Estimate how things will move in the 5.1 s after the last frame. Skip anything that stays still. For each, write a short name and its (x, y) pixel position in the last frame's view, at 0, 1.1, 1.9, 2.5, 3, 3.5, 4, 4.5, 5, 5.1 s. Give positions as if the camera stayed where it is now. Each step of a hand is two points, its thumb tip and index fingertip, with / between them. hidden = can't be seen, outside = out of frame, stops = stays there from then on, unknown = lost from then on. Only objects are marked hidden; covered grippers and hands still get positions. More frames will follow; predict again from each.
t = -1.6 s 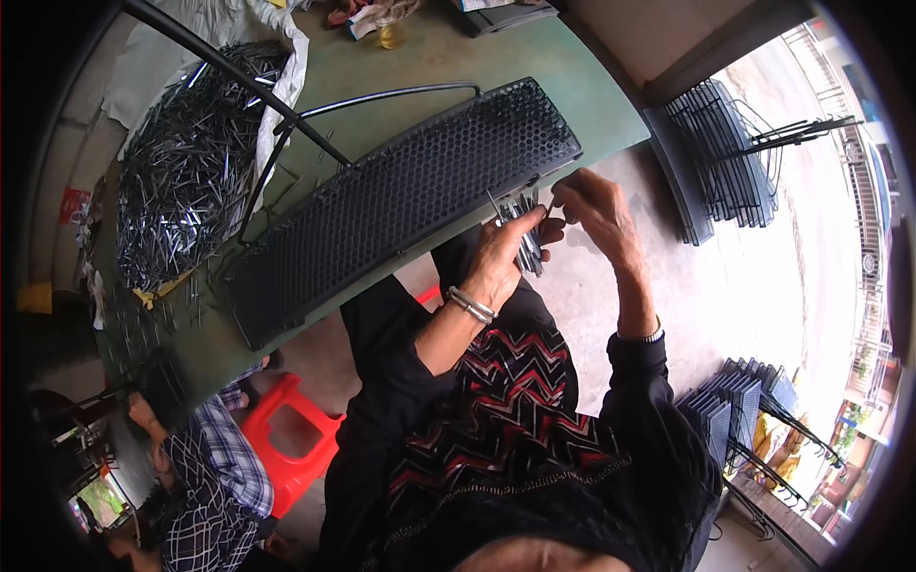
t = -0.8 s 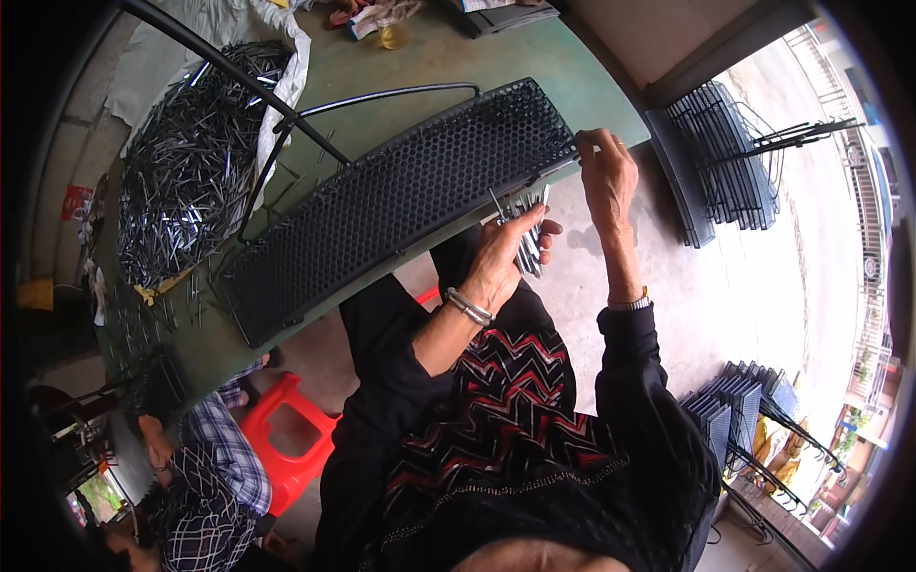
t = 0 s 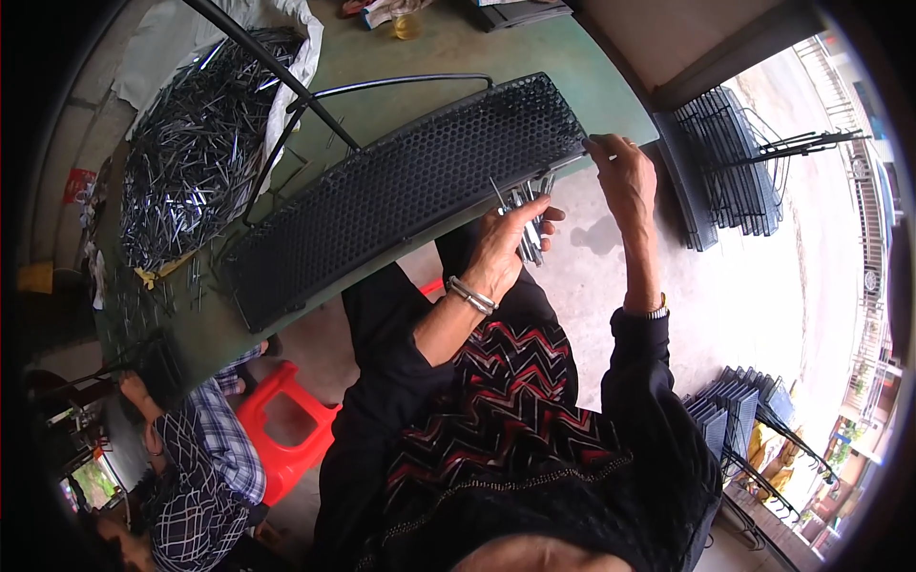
bundle of shiny black twist ties: (528, 225) (522, 217) (513, 203) (506, 215) (506, 219) (510, 221) (510, 218) (510, 215) (522, 218) (528, 221)
single black twist tie: (584, 142) (570, 123) (566, 139) hidden hidden hidden hidden hidden hidden hidden
left hand: (546, 199)/(547, 197) (532, 187)/(541, 187) (529, 168)/(532, 176) (519, 186)/(523, 192) (522, 190)/(525, 194) (526, 191)/(529, 196) unknown
right hand: (592, 146)/(592, 140) (578, 104)/(580, 105) (578, 131)/(572, 142) (575, 104)/(578, 102) (575, 106)/(577, 102) (571, 106)/(571, 102) (555, 110)/(555, 104) (548, 193)/(531, 175) (587, 122)/(584, 111) (588, 113)/(585, 102)

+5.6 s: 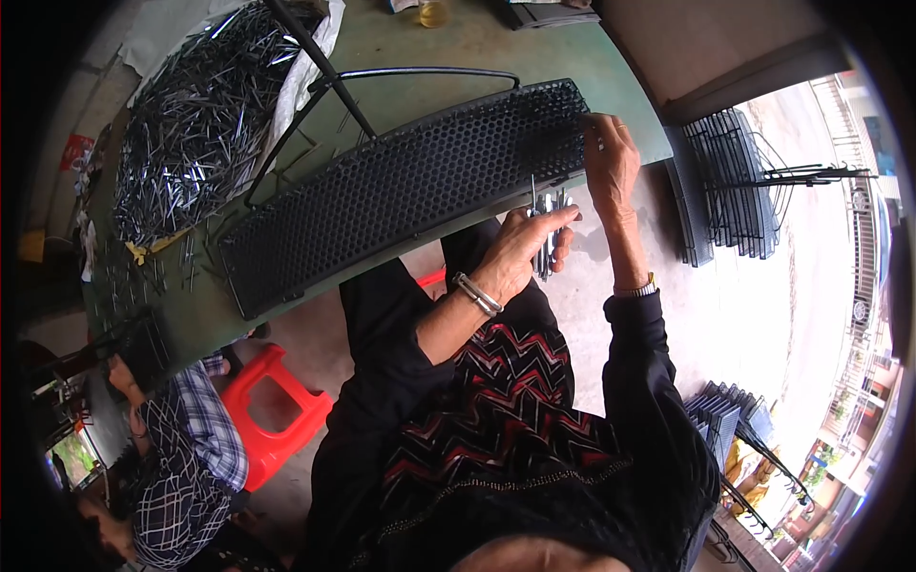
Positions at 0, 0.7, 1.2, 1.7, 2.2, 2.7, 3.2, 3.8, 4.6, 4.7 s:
bundle of shiny black twist ties: (547, 232) (547, 239) (535, 219) (537, 220) (536, 174) (524, 202) (529, 225) (523, 219) stops
single black twist tie: (584, 129) (592, 148) hidden hidden hidden hidden hidden hidden hidden hidden
left hand: (575, 210)/(573, 217) (581, 222)/(576, 230) (563, 201)/(559, 205) (554, 192)/(559, 196) (552, 153)/(549, 153) (538, 184)/(543, 176) (554, 217)/(555, 215) (541, 210)/(543, 206) stops
right hand: (589, 123)/(589, 117) (606, 141)/(603, 149) (608, 126)/(609, 127) (594, 131)/(600, 129) (589, 165)/(545, 153) (569, 180)/(532, 169) (554, 188)/(548, 198) (552, 192)/(545, 198) (563, 187)/(555, 188) (565, 188)/(560, 189)

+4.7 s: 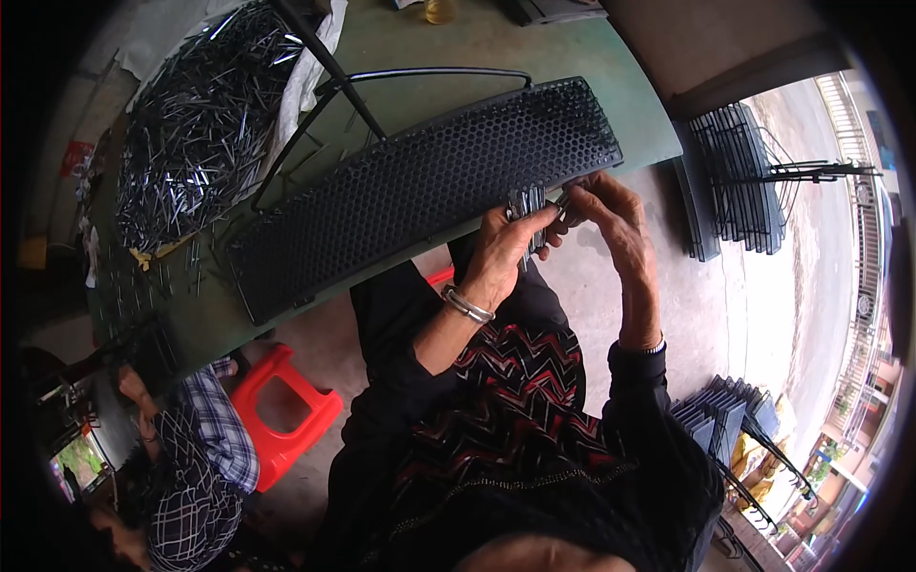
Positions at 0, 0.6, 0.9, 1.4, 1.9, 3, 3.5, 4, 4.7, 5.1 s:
single black twist tie: (561, 203) (607, 142) (595, 133) hidden hidden hidden hidden hidden hidden hidden
right hand: (578, 189)/(572, 190) (636, 139)/(632, 137) (613, 123)/(611, 121) (598, 114)/(597, 111) (596, 113)/(594, 110) (578, 118)/(577, 113) (581, 133)/(584, 118) (622, 132)/(619, 126) (589, 120)/(591, 112) (562, 188)/(561, 190)

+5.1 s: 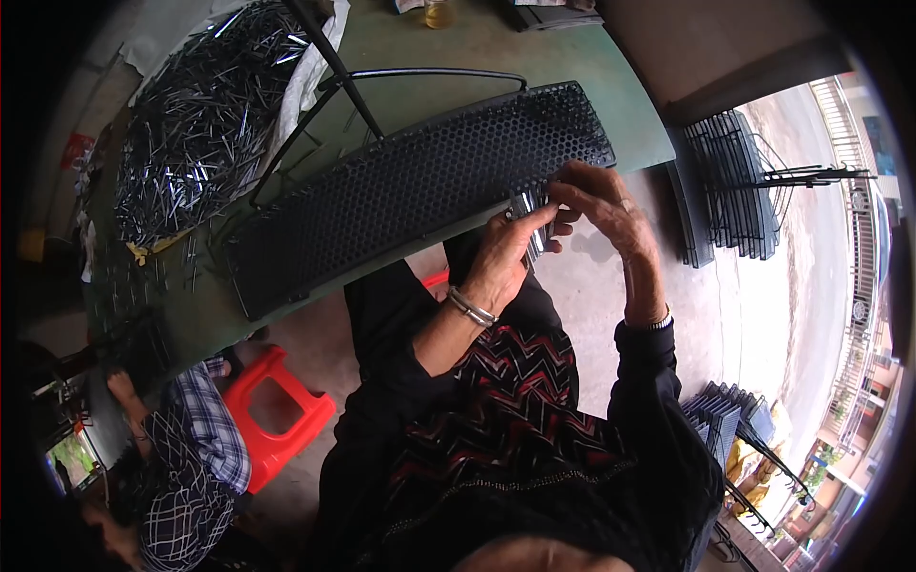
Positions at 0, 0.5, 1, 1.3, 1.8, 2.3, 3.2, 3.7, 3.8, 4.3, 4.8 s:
single black twist tie: hidden (550, 193) (584, 172) (598, 142) (595, 142) hidden hidden hidden hidden hidden hidden
right hand: (556, 188)/(555, 191) (564, 183)/(558, 185) (608, 155)/(601, 152) (617, 130)/(615, 125) (615, 131)/(613, 128) (606, 132)/(605, 129) (605, 129)/(599, 127) (606, 128)/(604, 126) (603, 128)/(602, 126) (592, 134)/(589, 125) (591, 133)/(594, 122)

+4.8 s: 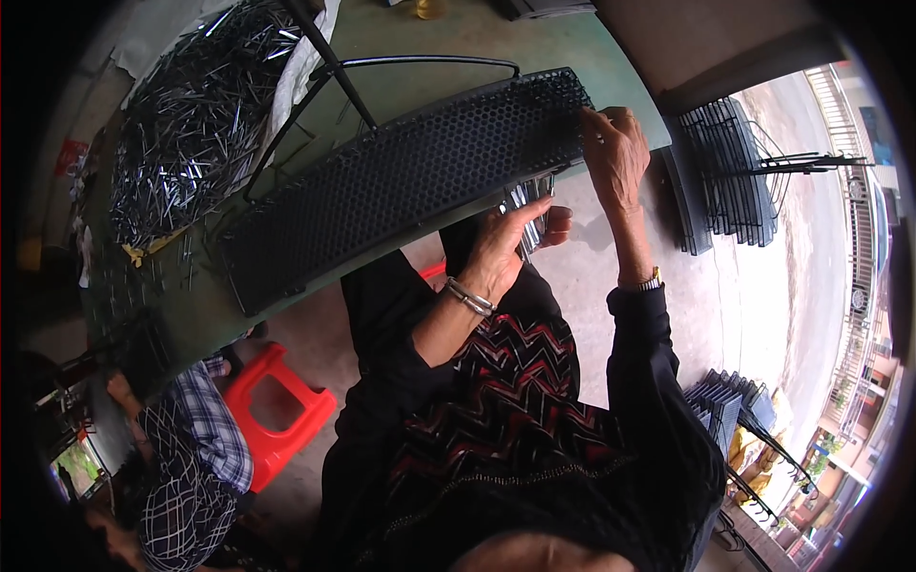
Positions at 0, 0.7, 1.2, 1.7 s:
right hand: (586, 120)/(589, 109) (563, 187)/(561, 189) (568, 186)/(564, 186) (583, 177)/(577, 177)

